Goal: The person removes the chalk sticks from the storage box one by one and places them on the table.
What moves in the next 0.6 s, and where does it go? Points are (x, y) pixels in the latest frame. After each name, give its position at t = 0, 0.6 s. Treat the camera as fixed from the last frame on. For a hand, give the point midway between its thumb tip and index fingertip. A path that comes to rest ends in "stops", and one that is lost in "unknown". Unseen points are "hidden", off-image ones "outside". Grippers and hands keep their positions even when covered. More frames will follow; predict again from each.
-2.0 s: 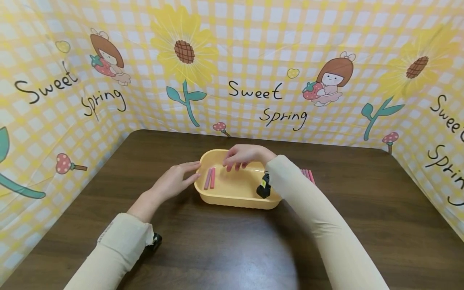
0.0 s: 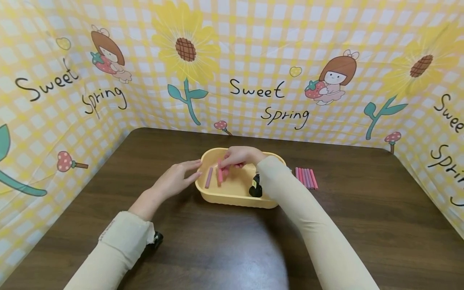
pink chalk stick: (220, 176) (232, 162)
right hand: (214, 169) (224, 160)

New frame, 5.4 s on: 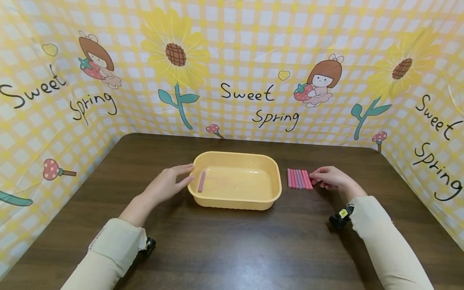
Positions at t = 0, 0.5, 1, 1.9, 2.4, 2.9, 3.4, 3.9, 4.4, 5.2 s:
right hand: (302, 177) (294, 166) (272, 158) (232, 156) (222, 158) (212, 164) (205, 173) (201, 178) stops

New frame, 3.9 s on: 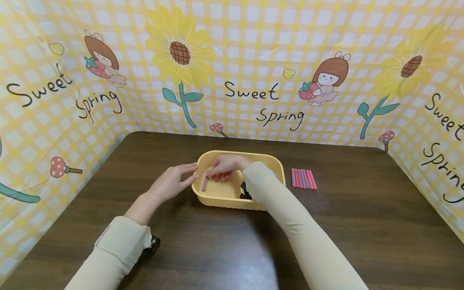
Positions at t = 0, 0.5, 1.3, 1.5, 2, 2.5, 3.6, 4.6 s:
purple chalk stick: (205, 180) (205, 181) (211, 181) (213, 180) (221, 170) (232, 159) (266, 160) (302, 165)
right hand: (204, 176) (202, 178) (204, 179) (206, 177) (214, 165) (225, 157) (259, 157) (294, 162)

